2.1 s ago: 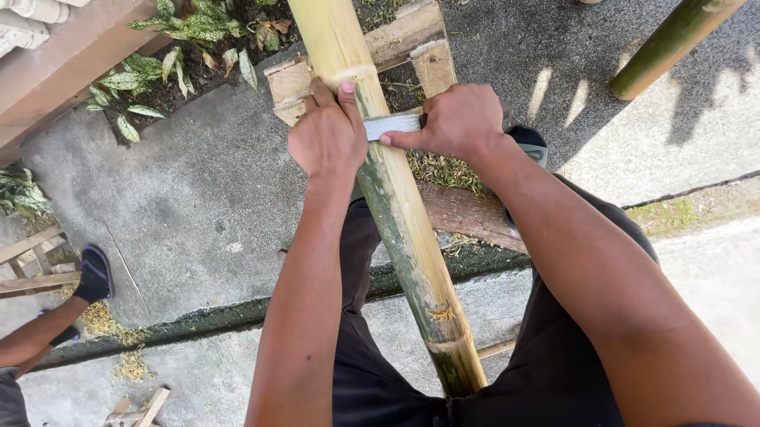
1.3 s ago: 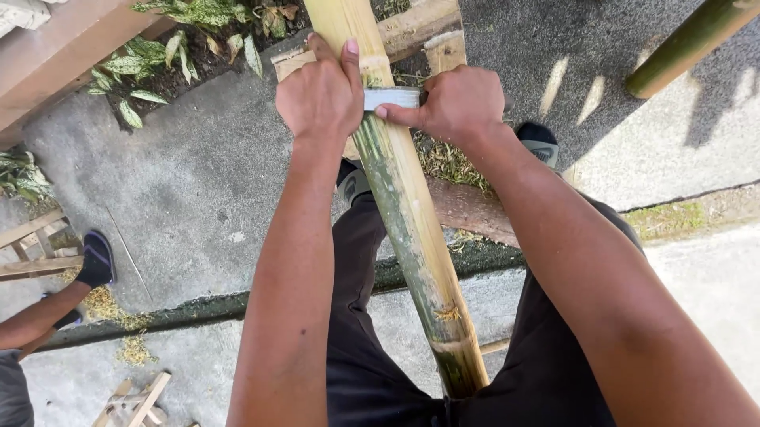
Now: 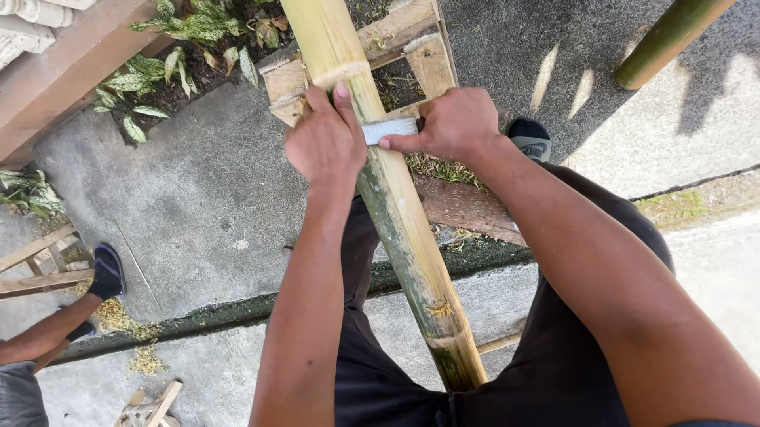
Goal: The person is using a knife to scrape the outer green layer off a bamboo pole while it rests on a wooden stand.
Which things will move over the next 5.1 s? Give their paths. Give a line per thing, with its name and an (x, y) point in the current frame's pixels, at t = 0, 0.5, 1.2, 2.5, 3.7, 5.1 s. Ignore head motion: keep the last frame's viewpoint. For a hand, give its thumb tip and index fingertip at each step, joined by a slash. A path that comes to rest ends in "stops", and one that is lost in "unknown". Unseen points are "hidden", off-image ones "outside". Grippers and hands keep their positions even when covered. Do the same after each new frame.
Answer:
large knife with a dark handle: (399, 128) (392, 125) (377, 104) (398, 128) (399, 129) (413, 159)
left hand: (343, 90)/(327, 108) (333, 84)/(297, 75) (324, 66)/(307, 89) (343, 89)/(304, 82) (343, 84)/(302, 82) (358, 127)/(319, 122)
right hand: (382, 154)/(440, 139) (376, 152)/(433, 138) (360, 133)/(417, 123) (384, 154)/(438, 135) (383, 155)/(437, 139) (398, 187)/(456, 167)

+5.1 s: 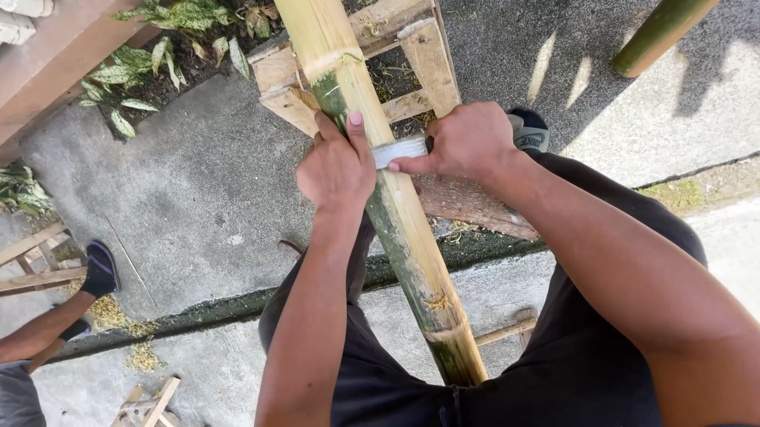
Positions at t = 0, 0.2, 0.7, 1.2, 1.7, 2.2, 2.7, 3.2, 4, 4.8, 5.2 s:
large knife with a dark handle: (408, 148) (406, 142) (393, 119) (408, 147) (392, 134) (387, 122) (399, 144) (392, 117) (375, 92) (387, 107) (380, 77)
left hand: (352, 116)/(312, 111) (349, 105)/(311, 108) (335, 74)/(294, 82) (351, 108)/(308, 110) (333, 95)/(283, 93) (329, 80)/(301, 90) (339, 117)/(331, 134) (336, 88)/(331, 118) (316, 52)/(298, 54) (328, 73)/(301, 56) (318, 33)/(299, 42)
right hand: (393, 177)/(452, 156) (390, 171)/(449, 151) (376, 149)/(438, 138) (390, 175)/(449, 156) (375, 162)/(437, 151) (369, 146)/(429, 134) (383, 174)/(445, 152) (380, 147)/(444, 134) (362, 117)/(421, 100) (378, 135)/(439, 115) (364, 105)/(426, 97)

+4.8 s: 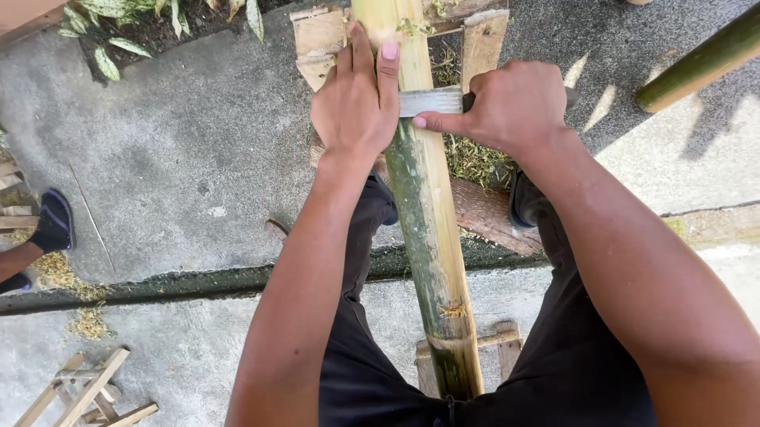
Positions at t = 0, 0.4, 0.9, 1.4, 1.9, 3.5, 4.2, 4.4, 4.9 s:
large knife with a dark handle: (441, 102) (436, 66) (435, 82) (439, 50) (442, 48) (439, 32) (433, 170) (434, 163) (435, 149)
left hand: (388, 50)/(352, 23) outside/(348, 5) (378, 17)/(340, 3) outside/(374, 4) outside unknown
right hand: (424, 131)/(491, 121) (414, 95)/(480, 98) (415, 107)/(487, 105) (412, 66)/(471, 86) (418, 82)/(486, 83) (413, 59)/(470, 83) (411, 196)/(480, 178) (408, 192)/(482, 172) (409, 177)/(488, 164)

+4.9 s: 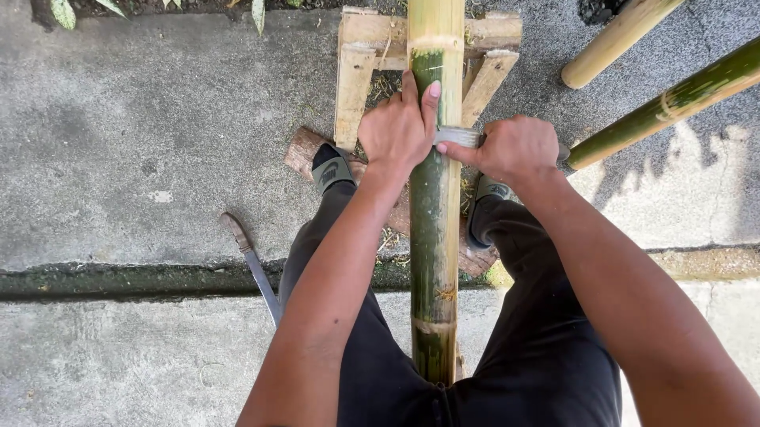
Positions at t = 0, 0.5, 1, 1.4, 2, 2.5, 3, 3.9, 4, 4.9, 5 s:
large knife with a dark handle: (463, 138) (464, 117) (464, 95) (464, 85) (462, 60) (455, 110) (458, 142) (458, 73) (455, 55) (454, 112) (451, 94)
left hand: (432, 87)/(404, 72) (434, 64)/(404, 53) (430, 42)/(407, 26) (426, 31)/(410, 21) (426, 2)/(411, 14) (430, 45)/(409, 38) (427, 91)/(407, 77) (423, 18)/(403, 11) (417, 4)/(401, 26) (417, 62)/(385, 29) (414, 45)/(385, 13)
right hand: (439, 156)/(497, 159) (445, 132)/(506, 143) (443, 115)/(501, 122) (442, 103)/(501, 112) (442, 80)/(494, 83) (440, 121)/(491, 138) (437, 160)/(491, 160) (437, 91)/(497, 102) (438, 70)/(490, 78) (435, 128)/(488, 139) (436, 109)/(489, 123)

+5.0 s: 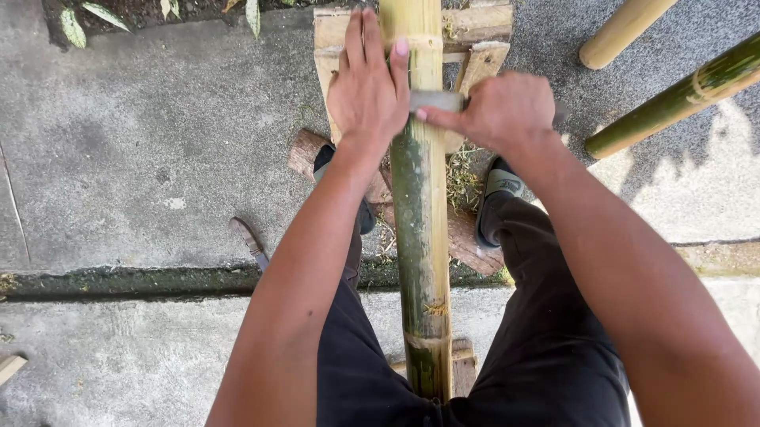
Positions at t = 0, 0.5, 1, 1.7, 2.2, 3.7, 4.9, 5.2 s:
large knife with a dark handle: (443, 102) (455, 123) (455, 61) (453, 72) (455, 137) (461, 124) (454, 109) (454, 98)
left hand: (397, 48)/(362, 12) (419, 63)/(384, 29) (413, 7)/outside (412, 13)/outside (416, 86)/(379, 49) (425, 72)/(385, 39) (414, 59)/(374, 24) (415, 46)/(375, 16)
right hand: (424, 123)/(489, 132) (437, 138)/(497, 147) (433, 90)/(493, 100) (434, 100)/(497, 108) (431, 158)/(488, 154) (442, 150)/(497, 154) (434, 136)/(489, 134) (436, 126)/(493, 128)

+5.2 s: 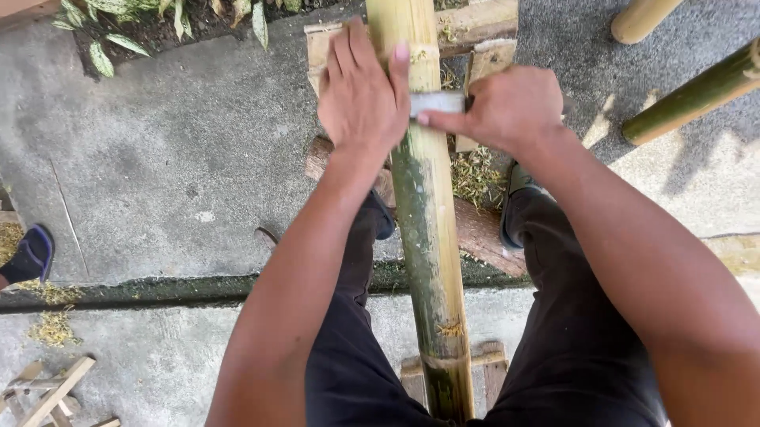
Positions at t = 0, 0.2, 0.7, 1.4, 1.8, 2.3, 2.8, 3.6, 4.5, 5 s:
large knife with a dark handle: (445, 103) (444, 114) (446, 103) (447, 185) (445, 162) (443, 98) (438, 70) (439, 172) (439, 81) (433, 41)
left hand: (398, 54)/(356, 26) (398, 50)/(352, 18) (399, 37)/(356, 13) (395, 147)/(379, 125) (391, 120)/(383, 107) (388, 51)/(373, 38) (383, 11)/outside (388, 125)/(366, 96) (386, 32)/(381, 20) outside
right hand: (428, 134)/(492, 129) (426, 133)/(491, 134) (421, 121)/(489, 117) (428, 211)/(500, 203) (429, 190)/(508, 190) (427, 132)/(508, 134) (417, 94)/(495, 91) (422, 193)/(495, 193) (417, 108)/(501, 116) (408, 77)/(485, 74)

